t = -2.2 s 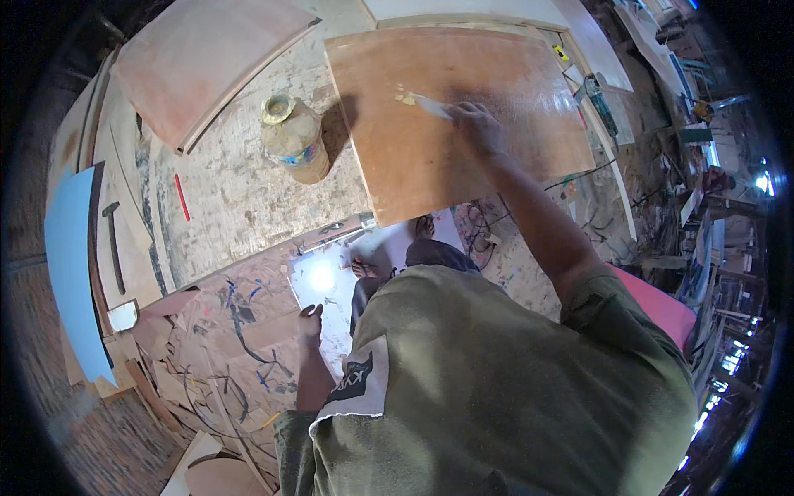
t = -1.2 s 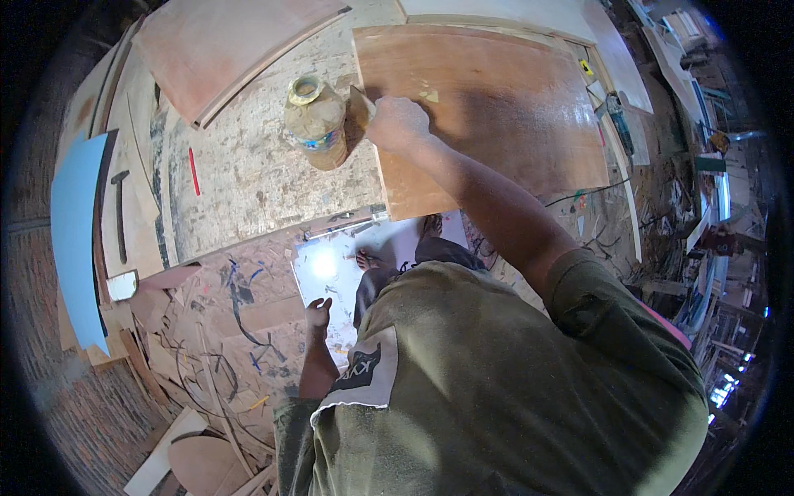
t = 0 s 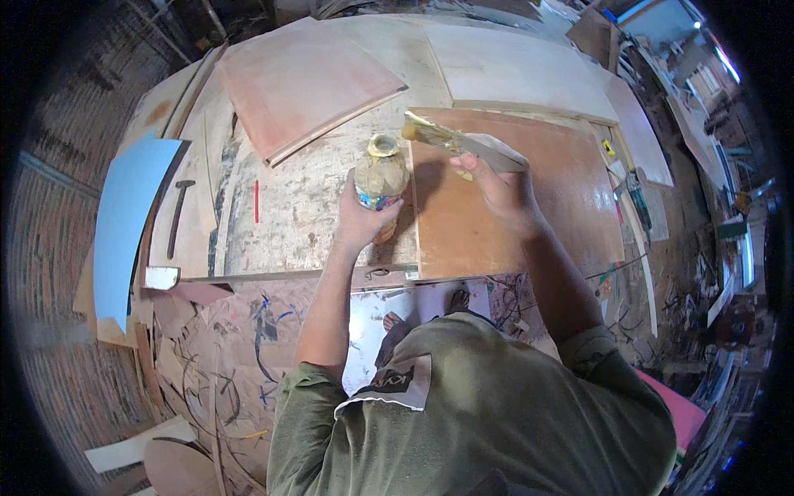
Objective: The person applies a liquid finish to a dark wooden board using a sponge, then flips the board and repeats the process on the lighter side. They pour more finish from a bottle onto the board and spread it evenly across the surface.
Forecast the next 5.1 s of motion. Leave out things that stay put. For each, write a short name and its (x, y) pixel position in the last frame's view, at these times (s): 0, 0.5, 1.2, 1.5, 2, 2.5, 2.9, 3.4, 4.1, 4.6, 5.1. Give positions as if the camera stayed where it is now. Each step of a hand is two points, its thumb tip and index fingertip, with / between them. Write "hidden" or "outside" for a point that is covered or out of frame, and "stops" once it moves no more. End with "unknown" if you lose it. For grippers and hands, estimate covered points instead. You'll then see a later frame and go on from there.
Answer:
plastic bottle of amber finish: (381, 184) (376, 188) (372, 191) (322, 187) (300, 187) (299, 187) (302, 196) stops
flat cream-colored spreader: (462, 143) (431, 154) (446, 177) (465, 168) (440, 207) (439, 264) (495, 277) (588, 247) (612, 235) (619, 240) (618, 239)
left hand: (400, 202)/(374, 170) (393, 211)/(367, 177) (386, 216)/(363, 187) (352, 198)/(319, 179) (329, 195)/(292, 179) (338, 211)/(297, 193) (333, 239)/(302, 239) (397, 248)/(397, 255) (396, 241)/(391, 253) (384, 236)/(367, 258) (387, 234)/(367, 255)
right hand: (464, 157)/(460, 142) (438, 166)/(428, 150) (455, 192)/(436, 174) (488, 183)/(476, 177) (455, 210)/(449, 202) (459, 257)/(456, 255) (507, 288)/(502, 280) (592, 262)/(591, 256) (617, 252)/(616, 243) (622, 257)/(621, 248) (621, 256)/(620, 249)

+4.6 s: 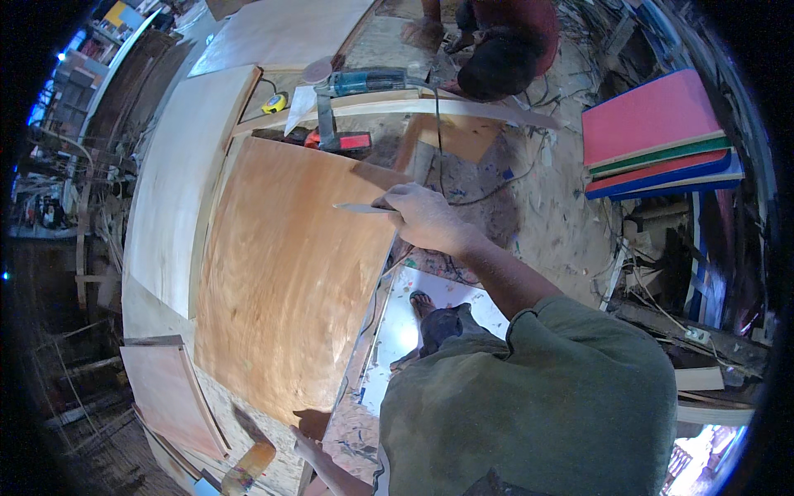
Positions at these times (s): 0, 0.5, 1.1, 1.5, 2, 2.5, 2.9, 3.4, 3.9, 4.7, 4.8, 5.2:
flat cream-colored spreader: (366, 208) (363, 211) (367, 211) (376, 208) (376, 210) (377, 211) (374, 189) (312, 185) (303, 187) (440, 185) (411, 165) (312, 174)
left hand: (292, 423)/(308, 431) (290, 422)/(306, 431) (290, 421)/(304, 431) (289, 420)/(303, 431) (289, 420)/(302, 431) (289, 419)/(302, 429) (295, 422)/(306, 423) (306, 440)/(318, 434) (313, 441)/(323, 435) (311, 438)/(323, 434) (310, 438)/(321, 434) (324, 440)/(326, 431)
right hand: (393, 214)/(381, 205) (391, 216)/(381, 208) (396, 218)/(384, 208) (404, 217)/(392, 207) (403, 218)/(393, 207) (402, 219)/(393, 208) (382, 200)/(371, 190) (323, 172)/(314, 172) (313, 166)/(303, 172) (442, 162)/(430, 165) (423, 161)/(411, 160) (330, 180)/(335, 174)

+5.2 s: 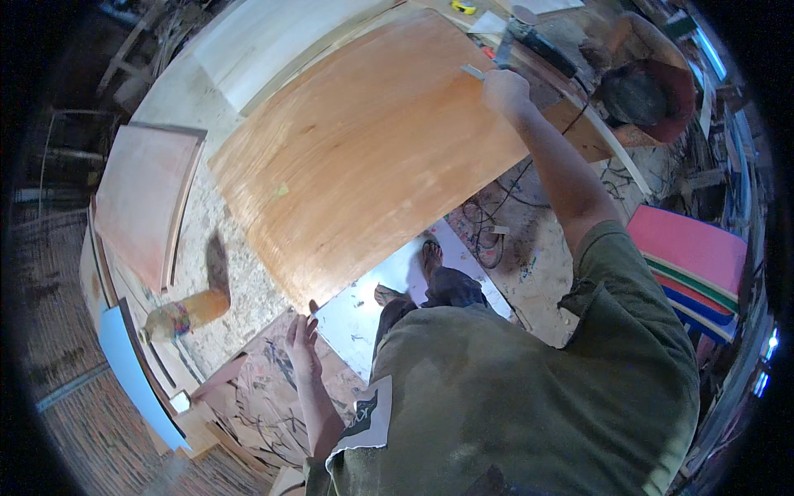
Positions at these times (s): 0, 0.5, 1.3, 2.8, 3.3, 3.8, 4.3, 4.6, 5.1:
flat cream-colored spreader: (475, 73) (283, 209) (263, 259) (422, 216) (546, 160) (521, 181) (440, 204) (267, 253) (137, 334)
left hand: (300, 320)/(301, 313) (326, 336)/(317, 318) (358, 392)/(352, 384) (317, 340)/(319, 334) (347, 313)/(348, 310) (359, 288)/(359, 288) (354, 331)/(353, 329) (362, 356)/(359, 356) (361, 379)/(360, 378)
right hand: (487, 88)/(491, 87) (307, 216)/(311, 211) (293, 256)/(296, 248) (429, 201)/(426, 196) (559, 173)/(551, 165) (531, 189)/(511, 187) (453, 209)/(435, 206) (297, 241)/(286, 228) (162, 326)/(141, 330)

